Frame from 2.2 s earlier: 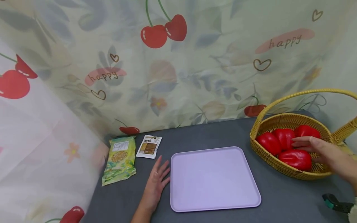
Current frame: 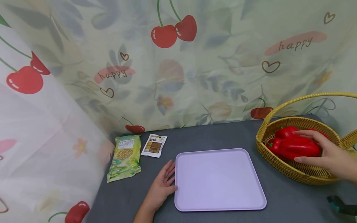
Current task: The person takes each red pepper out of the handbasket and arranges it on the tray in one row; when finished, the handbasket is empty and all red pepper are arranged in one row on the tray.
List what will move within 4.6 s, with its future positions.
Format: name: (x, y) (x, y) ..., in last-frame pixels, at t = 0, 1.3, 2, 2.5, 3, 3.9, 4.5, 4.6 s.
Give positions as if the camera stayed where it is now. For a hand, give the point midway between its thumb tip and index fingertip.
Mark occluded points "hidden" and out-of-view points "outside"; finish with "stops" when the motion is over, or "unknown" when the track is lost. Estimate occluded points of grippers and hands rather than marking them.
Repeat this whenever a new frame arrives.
red bell pepper: (300, 147) (234, 160) (209, 163) (197, 161) (189, 157) (181, 153) stops
right hand: (291, 143) (229, 157) (205, 157) (196, 158) (189, 154) (181, 151) (181, 149) (182, 147)

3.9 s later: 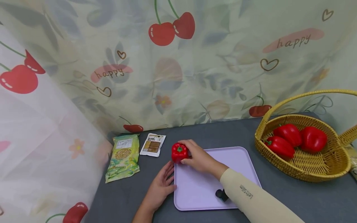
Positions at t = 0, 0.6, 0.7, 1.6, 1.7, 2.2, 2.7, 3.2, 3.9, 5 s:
right hand: (180, 150) (180, 148) (181, 147) (210, 146) (215, 146) (240, 139) (274, 128) (297, 122) (286, 128) (275, 138)

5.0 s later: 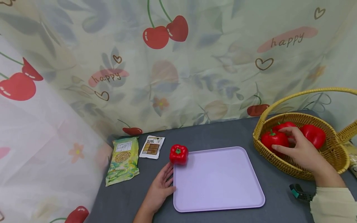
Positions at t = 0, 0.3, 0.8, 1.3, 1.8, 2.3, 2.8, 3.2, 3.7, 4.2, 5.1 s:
red bell pepper: (275, 142) (277, 137) (279, 129) (277, 127) (258, 133) (236, 144) (219, 155) (210, 160) (200, 159) (196, 157) (196, 152)
right hand: (273, 137) (276, 131) (278, 127) (277, 126) (260, 133) (236, 144) (220, 153) (211, 158) (201, 156) (198, 155) (197, 150)

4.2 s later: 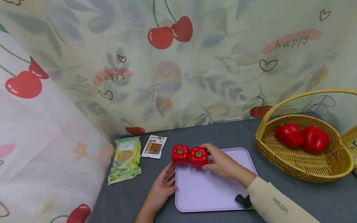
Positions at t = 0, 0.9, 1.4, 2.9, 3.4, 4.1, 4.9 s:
right hand: (200, 155) (200, 150) (200, 149) (254, 127) (276, 121) (294, 115) (296, 118)

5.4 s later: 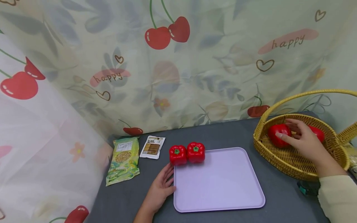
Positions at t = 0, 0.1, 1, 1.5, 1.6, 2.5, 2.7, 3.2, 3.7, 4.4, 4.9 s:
red bell pepper: (280, 135) (278, 136) (277, 140) (276, 137) (276, 133) (280, 127) (280, 126) (271, 130) (251, 140) (230, 151) (222, 154)
right hand: (278, 126) (275, 129) (272, 136) (273, 133) (273, 131) (278, 126) (279, 126) (270, 130) (251, 140) (229, 149) (222, 152)

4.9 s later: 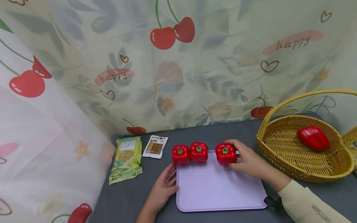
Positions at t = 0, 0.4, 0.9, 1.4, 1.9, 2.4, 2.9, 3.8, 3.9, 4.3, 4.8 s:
red bell pepper: (226, 154) (221, 154) (218, 152) stops
right hand: (225, 152) (221, 152) (218, 150) (218, 149) (217, 148) (222, 142) (235, 136) (263, 128) (267, 127) (282, 123) (298, 119)

